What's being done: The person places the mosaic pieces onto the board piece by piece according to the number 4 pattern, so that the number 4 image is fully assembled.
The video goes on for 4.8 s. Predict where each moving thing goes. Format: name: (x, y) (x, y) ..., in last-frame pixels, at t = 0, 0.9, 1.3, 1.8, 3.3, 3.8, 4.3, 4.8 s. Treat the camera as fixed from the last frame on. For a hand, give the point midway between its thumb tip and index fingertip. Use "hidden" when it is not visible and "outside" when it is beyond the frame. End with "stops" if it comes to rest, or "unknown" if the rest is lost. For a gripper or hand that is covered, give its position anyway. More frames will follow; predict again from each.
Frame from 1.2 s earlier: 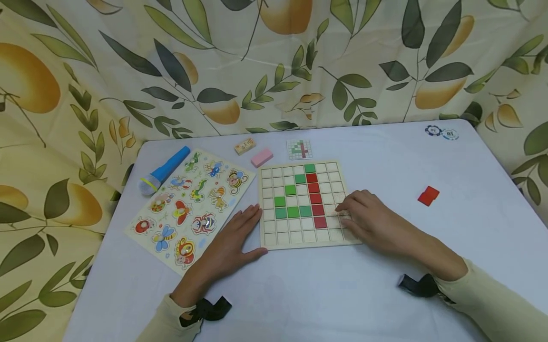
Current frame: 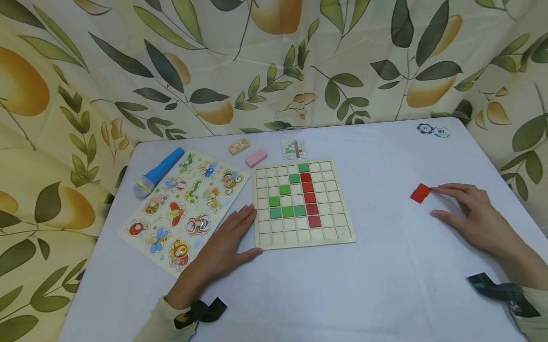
red square mosaic tile: (423, 190) (419, 191) (420, 191) (419, 192) (312, 228) (314, 232) stops
right hand: (443, 201) (433, 192) (433, 192) (432, 194) (323, 230) (325, 234) (329, 237) (333, 231)

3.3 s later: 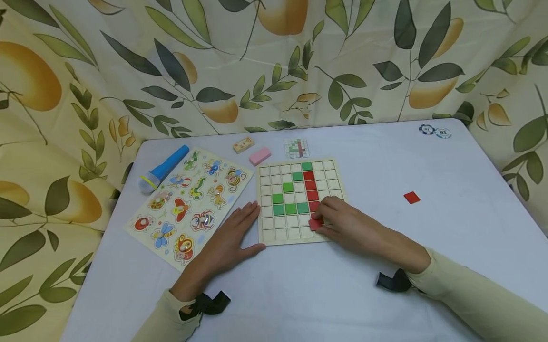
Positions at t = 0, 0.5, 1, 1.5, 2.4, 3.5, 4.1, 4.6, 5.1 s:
red square mosaic tile: (412, 198) (412, 198) (412, 198) (412, 198) (412, 198) (412, 201) (385, 204) (347, 201) (327, 204)
right hand: (325, 227) (327, 232) (332, 234) (336, 229) (434, 193) (427, 201) (400, 208) (361, 204) (338, 205)

